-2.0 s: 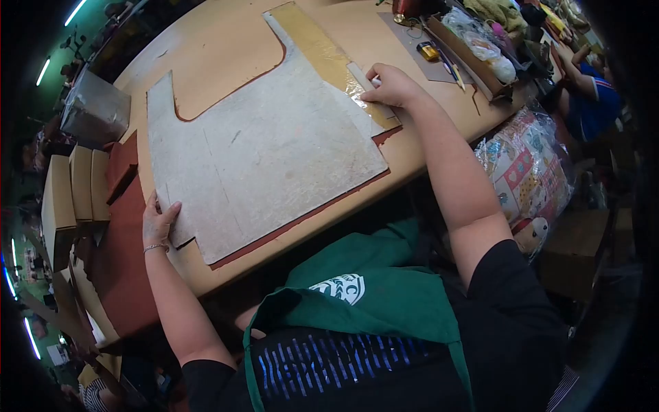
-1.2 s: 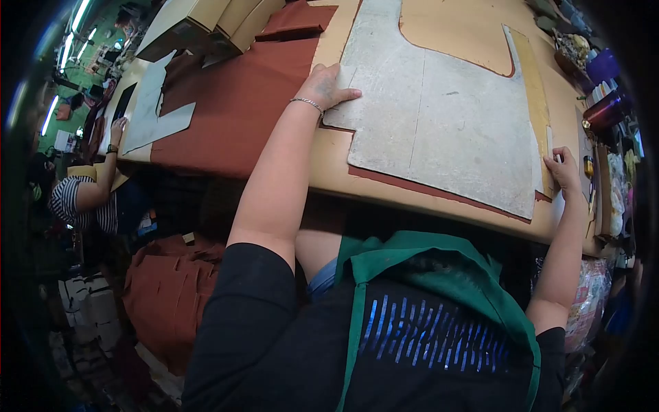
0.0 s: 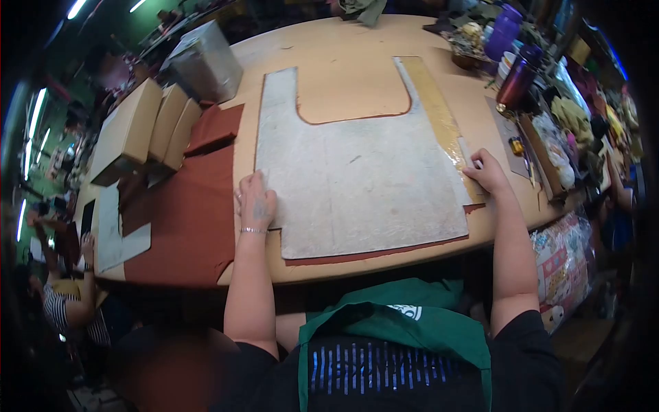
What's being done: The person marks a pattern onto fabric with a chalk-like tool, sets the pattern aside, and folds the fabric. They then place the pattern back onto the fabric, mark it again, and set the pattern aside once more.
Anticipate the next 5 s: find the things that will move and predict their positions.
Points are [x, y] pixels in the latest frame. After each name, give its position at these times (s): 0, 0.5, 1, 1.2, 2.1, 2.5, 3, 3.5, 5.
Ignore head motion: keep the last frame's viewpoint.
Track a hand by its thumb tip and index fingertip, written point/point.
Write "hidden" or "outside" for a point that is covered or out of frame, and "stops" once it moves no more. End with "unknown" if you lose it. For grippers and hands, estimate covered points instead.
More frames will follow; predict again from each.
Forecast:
grey U-shaped pattern template with yellow tape: [366, 175] [362, 174] [363, 176] [362, 175] [367, 176] [373, 180] [342, 176] stops
white marking pen: [479, 163] [478, 164] [478, 164] [479, 164] [478, 164] [488, 160] [384, 199] [267, 223] [251, 210]
left hand: [271, 191]/[254, 172] [266, 177]/[251, 170] [269, 183]/[251, 174] [268, 183]/[251, 172] [267, 196]/[251, 181] [259, 195]/[247, 178] [259, 214]/[239, 188] [262, 219]/[241, 188] [293, 253]/[278, 229]
right hand: [464, 171]/[474, 161] [463, 172]/[473, 162] [464, 171]/[472, 162] [464, 171]/[473, 162] [462, 172]/[472, 163] [474, 161]/[479, 160] [382, 186]/[378, 195] [262, 227]/[265, 226] [247, 216]/[254, 211]

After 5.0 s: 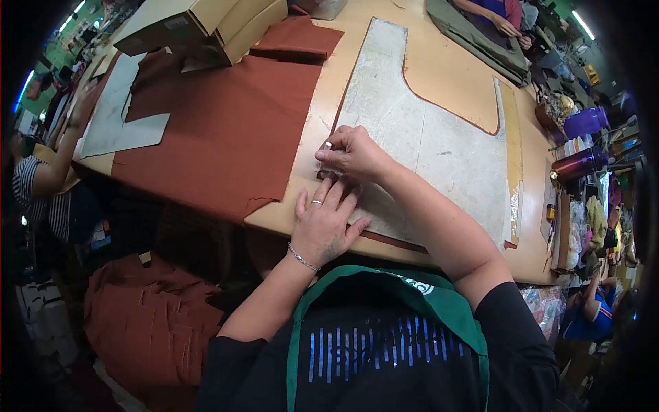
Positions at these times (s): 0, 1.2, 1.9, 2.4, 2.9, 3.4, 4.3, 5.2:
white marking pen: [326, 149] [350, 76] [382, 7] [421, 8] [385, 13] [424, 27] [435, 96] [473, 116]
left hand: [367, 221]/[358, 188] [405, 147]/[395, 134] [412, 145]/[412, 118] [412, 56]/[404, 42] [405, 49]/[396, 38] [399, 47]/[396, 39] [397, 48]/[395, 39] [432, 160]/[432, 131]
right hand: [321, 154]/[327, 152] [342, 81]/[351, 86] [376, 4]/[379, 10] [424, 4]/[418, 8] [380, 11]/[381, 17] [420, 24]/[420, 26] [432, 96]/[433, 97] [472, 117]/[469, 116]

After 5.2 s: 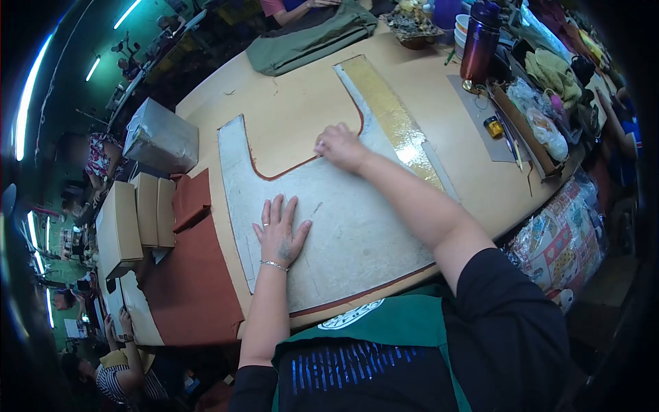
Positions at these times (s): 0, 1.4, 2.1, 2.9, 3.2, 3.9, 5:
white marking pen: [320, 146] [373, 52] [374, 58] [385, 46] [455, 142] [450, 217] [444, 265]
left hand: [308, 225]/[294, 201] [400, 166]/[391, 143] [360, 87]/[343, 74] [363, 89]/[345, 73] [360, 87]/[343, 75] [421, 252]/[418, 215] [360, 261]/[355, 228]
right hand: [317, 151]/[320, 148] [370, 46]/[372, 52] [371, 52]/[374, 61] [377, 51]/[383, 53] [458, 135]/[452, 142] [448, 218]/[450, 216] [440, 267]/[442, 264]

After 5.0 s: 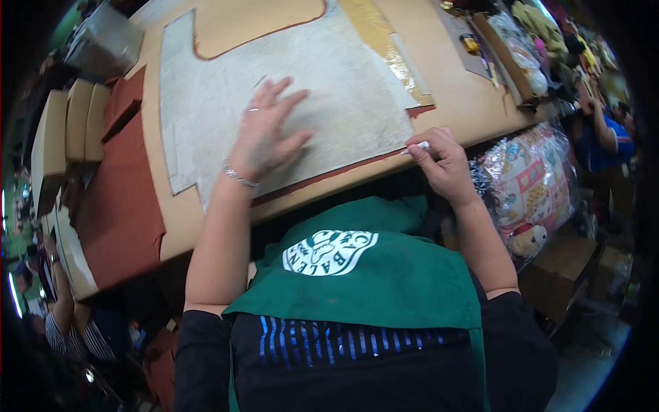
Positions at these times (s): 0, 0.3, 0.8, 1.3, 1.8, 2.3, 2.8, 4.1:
white marking pen: [417, 147] [410, 146] [242, 202] [217, 182] [246, 194] [421, 132] [222, 135] [467, 84]
left hand: [307, 137]/[304, 94] [234, 185]/[203, 144] [200, 183]/[173, 155] [203, 184]/[170, 157] [209, 203]/[174, 162] [161, 177]/[138, 160] [147, 181]/[135, 169] [197, 146]/[190, 132]
right hand: [412, 149]/[414, 146] [401, 148]/[406, 145] [246, 208]/[250, 203] [211, 188]/[213, 186] [245, 203]/[249, 195] [422, 126]/[418, 130] [213, 116]/[215, 124] [447, 76]/[465, 84]

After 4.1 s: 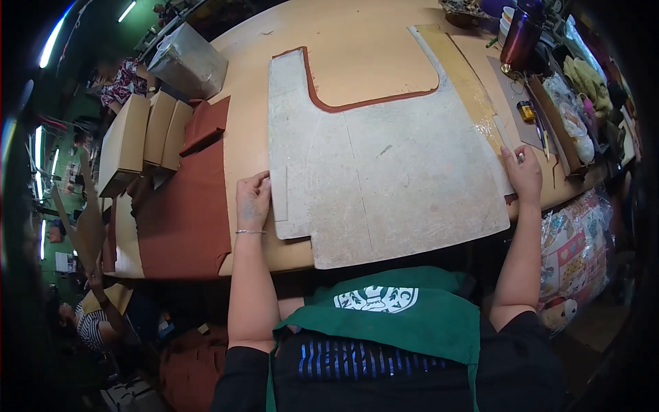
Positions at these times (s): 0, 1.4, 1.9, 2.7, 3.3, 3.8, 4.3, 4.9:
grey U-shaped pattern template with yellow tape: [389, 165] [364, 172] [376, 120] [381, 117] [383, 125] [382, 121] [381, 122] [366, 96]
rust-brown cut fabric piece: [371, 103] [288, 100] [275, 241] [274, 228] [274, 228] [274, 228] [274, 228] [297, 226]
flat brown cardboard box: [124, 144] [124, 144] [124, 144] [127, 194] [98, 166] [126, 127] [126, 137] [126, 137]
left hand: [274, 187]/[269, 173] [251, 183]/[258, 163] [177, 271]/[169, 263] [152, 177]/[131, 223] [110, 171]/[84, 174] [139, 124]/[129, 105] [219, 181]/[195, 169] [228, 216]/[223, 220]
right hand: [503, 150]/[519, 157] [354, 291]/[336, 264] [381, 197]/[372, 183] [376, 198]/[364, 180] [377, 197]/[364, 176] [378, 198]/[363, 176] [375, 197]/[363, 174] [378, 160]/[367, 151]

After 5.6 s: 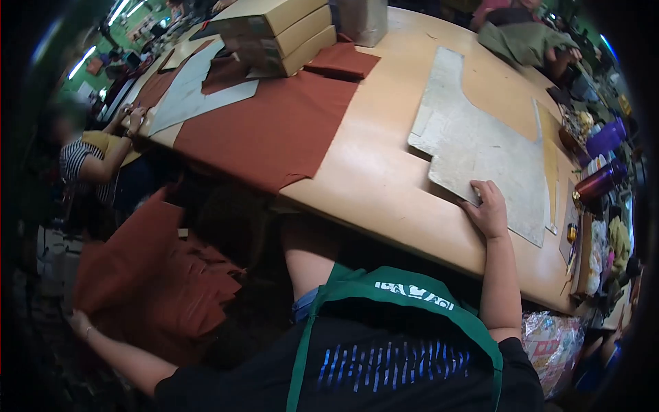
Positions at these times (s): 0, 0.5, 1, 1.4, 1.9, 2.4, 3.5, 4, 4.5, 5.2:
grey U-shaped pattern template with yellow tape: [486, 149] [486, 149] [487, 153] [483, 156] [493, 159] [492, 161] [510, 163] stops
white marking pen: hidden hidden hidden hidden hidden hidden [513, 247] [521, 249] [513, 231] hidden
rust-brown cut fabric piece: [129, 257] [120, 293] [154, 287] [203, 302] stops
rust-brown cut fabric piece: [268, 129] [268, 129] [268, 129] [268, 129] [272, 124] [287, 115] [431, 210] [415, 207] [418, 222] [469, 206]
left hand: [73, 297]/[76, 303] [66, 270]/[70, 267] [117, 317]/[108, 321] [130, 270]/[112, 265] [304, 156]/[301, 155] [281, 115]/[273, 122] [402, 233]/[390, 239] [326, 218]/[329, 211] [331, 253]/[338, 214] [357, 92]/[366, 77]
right hand: [464, 205]/[474, 187] [465, 202]/[473, 185] [467, 201]/[475, 185] [465, 204]/[474, 187] [465, 203]/[476, 188] [464, 204]/[476, 188] [492, 247]/[507, 254] [502, 246]/[520, 250] [495, 231]/[515, 229] [580, 224]/[585, 218]

